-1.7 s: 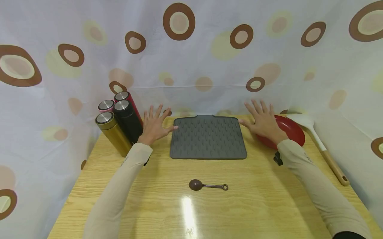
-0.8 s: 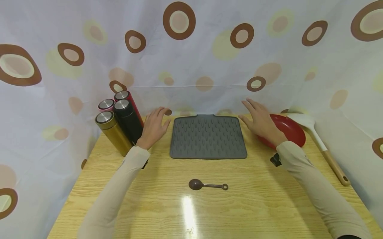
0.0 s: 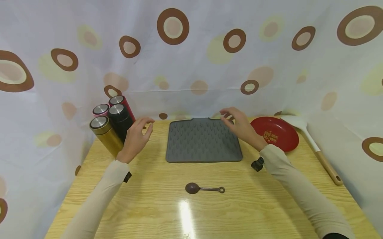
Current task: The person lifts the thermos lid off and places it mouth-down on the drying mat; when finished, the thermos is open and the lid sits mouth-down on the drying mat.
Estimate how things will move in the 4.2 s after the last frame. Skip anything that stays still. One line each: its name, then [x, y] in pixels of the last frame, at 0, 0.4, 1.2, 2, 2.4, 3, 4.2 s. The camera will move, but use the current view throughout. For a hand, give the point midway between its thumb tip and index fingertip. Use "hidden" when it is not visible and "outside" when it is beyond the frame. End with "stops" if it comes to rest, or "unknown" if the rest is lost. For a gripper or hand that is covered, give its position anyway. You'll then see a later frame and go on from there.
gold thermos body: [111, 142] [111, 142] [111, 142] [111, 142] [113, 142] [126, 144] [155, 137]
gold thermos lid with steel top: [100, 124] [100, 124] [100, 124] [100, 124] [100, 125] [113, 127] [166, 126]
left hand: [159, 124] [152, 123] [124, 118] [112, 124] [119, 132] [130, 135] [166, 135]
right hand: [223, 116] [214, 118] [202, 120] [191, 122] [187, 124] [184, 123] [169, 120]

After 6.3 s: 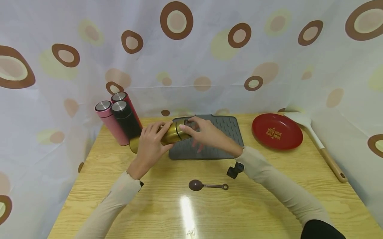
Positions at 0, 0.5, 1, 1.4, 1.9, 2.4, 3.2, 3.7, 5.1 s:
gold thermos body: [156, 137] [154, 136] [159, 139] [160, 139] [161, 138] [161, 141] [162, 140] [163, 139] [142, 134]
gold thermos lid with steel top: [183, 129] [181, 127] [185, 130] [186, 130] [185, 130] [187, 131] [188, 132] [187, 133] [232, 116]
left hand: [179, 133] [178, 131] [181, 135] [183, 135] [181, 134] [182, 135] [183, 136] [183, 135] [146, 125]
right hand: [188, 122] [187, 125] [191, 118] [191, 119] [189, 137] [195, 116] [189, 133] [191, 138] [232, 115]

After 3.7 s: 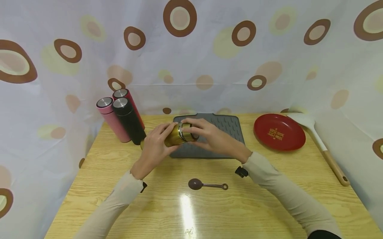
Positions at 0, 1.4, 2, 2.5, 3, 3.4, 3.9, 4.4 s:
gold thermos body: [163, 137] [143, 131] [131, 133] [126, 134] [119, 134] stops
gold thermos lid with steel top: [189, 131] [234, 115] [233, 117] [230, 120] stops
left hand: [184, 134] [147, 123] [135, 125] [129, 125] [121, 124] [121, 125] [121, 125] [122, 114]
right hand: [192, 137] [234, 115] [232, 117] [230, 119] stops

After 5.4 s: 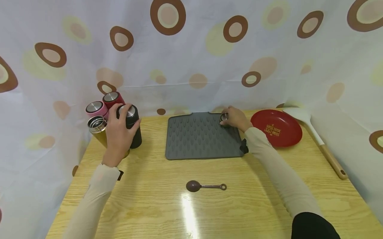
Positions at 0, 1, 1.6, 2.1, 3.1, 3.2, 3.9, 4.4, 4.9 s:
black thermos body: [133, 131] [138, 132] [148, 135] [149, 136] [156, 133] [158, 134] [158, 140] [156, 139] [159, 143]
black thermos lid with steel top: [129, 113] [139, 117] [140, 113] [140, 112] [170, 117] [177, 121] [190, 133] stops
left hand: [141, 113] [148, 120] [153, 121] [154, 122] [174, 125] [176, 127] [186, 135] stops
right hand: [225, 119] [225, 118] [224, 118] [225, 118] [196, 113] [193, 116] [192, 129] [192, 135] [191, 134]

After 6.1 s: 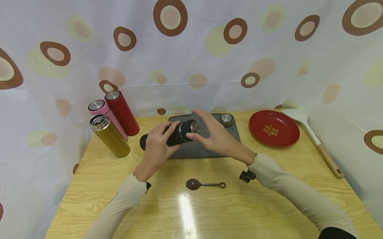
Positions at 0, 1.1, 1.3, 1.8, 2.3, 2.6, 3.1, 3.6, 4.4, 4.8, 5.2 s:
black thermos body: [162, 137] [165, 138] [164, 138] [165, 136] [154, 128] [150, 129] [147, 126] [143, 125] [140, 124] [137, 124] [135, 124]
black thermos lid with steel top: [190, 129] [190, 131] [190, 131] [192, 129] [212, 116] [221, 111] [216, 115] [211, 118] [206, 120] stops
left hand: [186, 133] [185, 134] [185, 133] [180, 132] [167, 123] [159, 120] [154, 115] [149, 113] [144, 114] [139, 114] [138, 114]
right hand: [194, 124] [195, 136] [195, 136] [198, 132] [215, 117] [222, 110] [218, 114] [213, 117] [208, 122] stops

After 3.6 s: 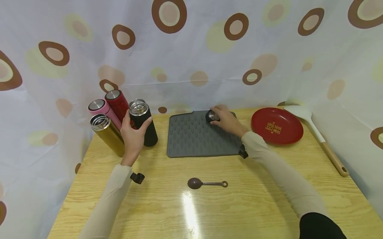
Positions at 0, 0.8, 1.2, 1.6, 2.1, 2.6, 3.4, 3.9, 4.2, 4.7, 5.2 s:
black thermos body: [144, 124] [141, 123] [138, 123] stops
pink thermos with lid: [110, 116] [110, 116] [110, 116] [110, 116] [110, 116] [110, 116] [110, 116] [108, 114] [101, 110] [81, 98] [72, 77]
left hand: [149, 112] [144, 114] [140, 113] [139, 113] [134, 107] [109, 96] [111, 103] [110, 110] unknown

